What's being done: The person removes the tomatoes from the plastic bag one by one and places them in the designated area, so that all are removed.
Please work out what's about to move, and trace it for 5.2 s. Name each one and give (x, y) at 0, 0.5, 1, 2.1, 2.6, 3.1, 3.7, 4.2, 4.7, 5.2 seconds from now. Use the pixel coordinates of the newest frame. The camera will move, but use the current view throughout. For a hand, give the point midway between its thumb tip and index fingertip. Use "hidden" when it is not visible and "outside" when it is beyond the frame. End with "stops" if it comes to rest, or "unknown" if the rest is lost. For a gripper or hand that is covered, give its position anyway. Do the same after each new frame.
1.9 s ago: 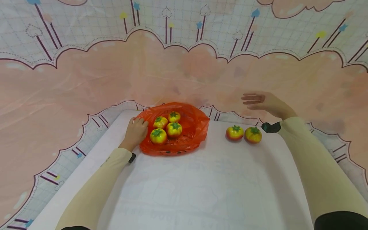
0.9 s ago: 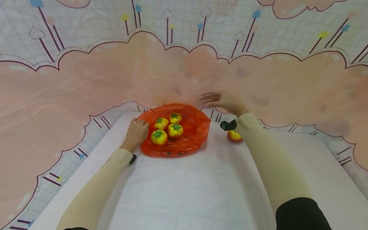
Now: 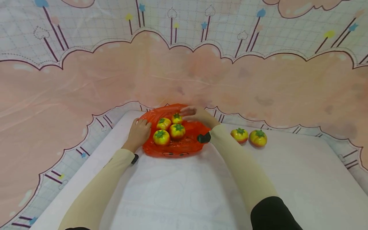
right hand: (178, 115) (180, 120) (180, 123) (178, 126) (178, 127) stops

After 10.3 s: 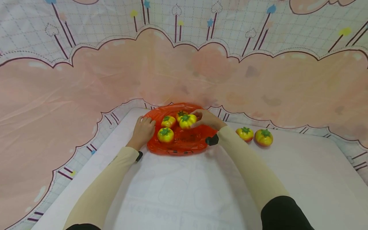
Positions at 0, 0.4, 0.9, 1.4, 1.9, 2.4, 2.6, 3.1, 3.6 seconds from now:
yellow-red tomato with green stem: (187, 121) (189, 121) (191, 120) (197, 119) (203, 118) (209, 119) (211, 121) (219, 128) (233, 130)
right hand: (186, 121) (187, 120) (190, 119) (195, 118) (202, 117) (207, 118) (209, 120) (218, 126) (233, 128)

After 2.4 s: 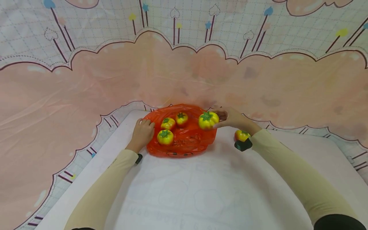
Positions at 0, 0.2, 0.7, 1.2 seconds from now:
yellow-red tomato with green stem: (208, 121) (210, 123) (218, 130) (233, 131)
right hand: (207, 120) (209, 121) (217, 128) (232, 130)

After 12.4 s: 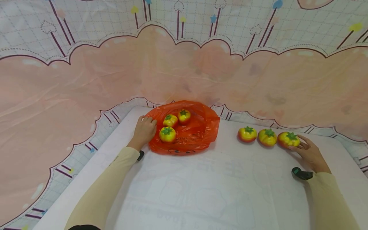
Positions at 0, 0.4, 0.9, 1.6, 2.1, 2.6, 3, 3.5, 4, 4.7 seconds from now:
right hand: (290, 140) (293, 139) (298, 140) (302, 139) (302, 131) (296, 121) (286, 114) (265, 106) (248, 101) (227, 100)

